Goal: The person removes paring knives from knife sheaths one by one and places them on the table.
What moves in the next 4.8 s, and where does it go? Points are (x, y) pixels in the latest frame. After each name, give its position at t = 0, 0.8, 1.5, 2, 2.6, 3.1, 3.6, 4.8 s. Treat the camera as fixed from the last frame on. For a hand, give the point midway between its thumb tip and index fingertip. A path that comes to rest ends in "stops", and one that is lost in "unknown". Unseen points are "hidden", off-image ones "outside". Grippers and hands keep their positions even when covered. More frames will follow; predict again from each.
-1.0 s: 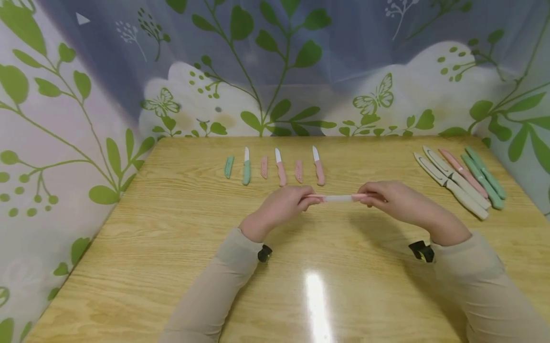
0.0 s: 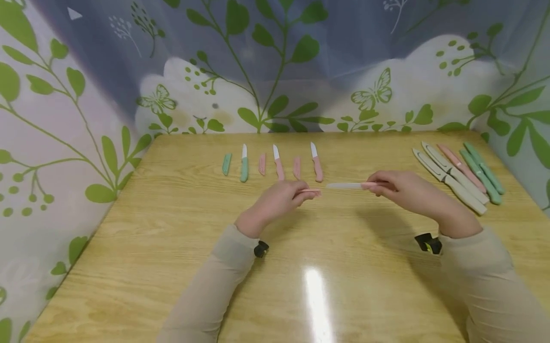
pink paring knife: (363, 185) (370, 158) (355, 163) stops
pink knife sheath: (309, 191) (322, 169) (335, 160) (337, 168) stops
left hand: (309, 197) (323, 170) (327, 161) (330, 164) stops
right hand: (362, 188) (362, 160) (349, 167) (350, 166) (350, 167) (351, 165) (378, 156) unknown

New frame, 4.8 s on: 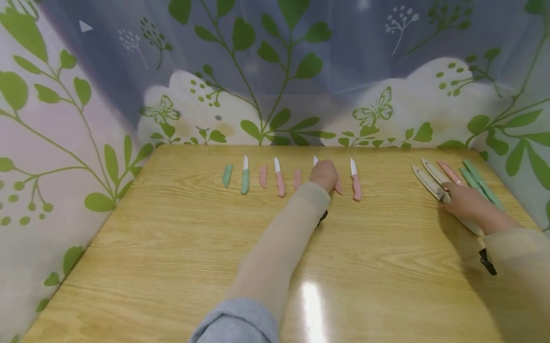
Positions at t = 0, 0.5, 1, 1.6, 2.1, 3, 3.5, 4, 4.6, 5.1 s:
cream-handled knife: hidden (444, 211) (414, 203) (372, 191) (347, 207) (349, 209) stops
cream knife sheath: hidden (430, 186) (395, 185) (344, 184) (325, 206) (330, 209) stops
left hand: (332, 179) (330, 175) (332, 170) (330, 175) (327, 198) (327, 214) stops

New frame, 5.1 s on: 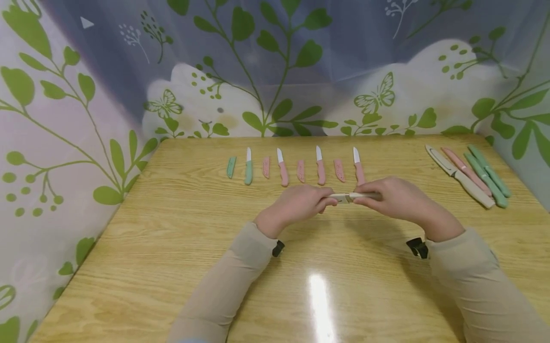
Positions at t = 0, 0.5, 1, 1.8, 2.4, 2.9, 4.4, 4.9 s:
cream-handled knife: (353, 195) (355, 195) (356, 195) (358, 194) (359, 194) (360, 194) (364, 192) (366, 192)
right hand: (349, 198) (351, 196) (353, 195) (355, 194) (356, 194) (357, 194) (360, 193) (362, 193)

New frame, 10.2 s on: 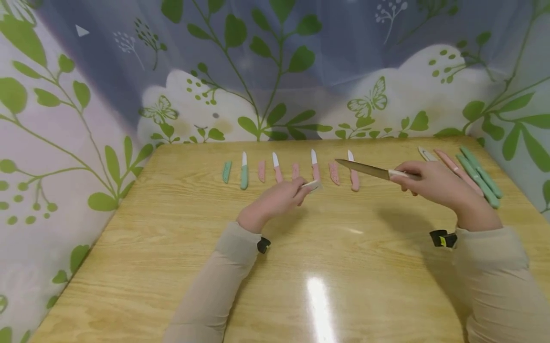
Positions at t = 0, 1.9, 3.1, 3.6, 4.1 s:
cream knife sheath: (309, 186) (376, 176) (378, 177) (377, 178) (372, 172)
cream knife sheath: (427, 155) hidden hidden hidden (410, 142)
left hand: (308, 189) (367, 166) (367, 167) (368, 167) (361, 147)

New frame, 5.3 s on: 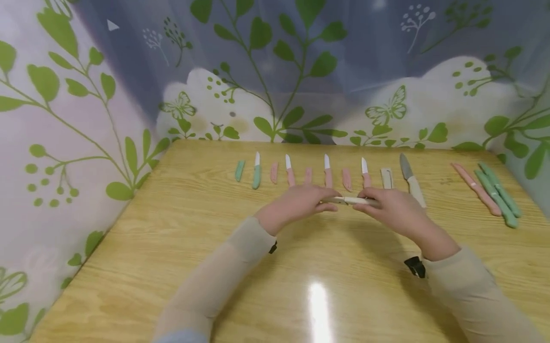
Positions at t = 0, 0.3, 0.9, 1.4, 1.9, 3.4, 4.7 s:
cream-handled knife: (351, 200) (345, 206) (343, 210) (344, 210) (345, 210) (349, 211) (350, 211)
cream knife sheath: (333, 199) (327, 206) (326, 210) (326, 210) (327, 210) (324, 212) (322, 210)
left hand: (336, 204) (325, 210) (318, 215) (319, 215) (320, 215) (317, 217) (314, 216)
right hand: (352, 205) (346, 209) (345, 214) (346, 214) (347, 213) (350, 214) (352, 212)

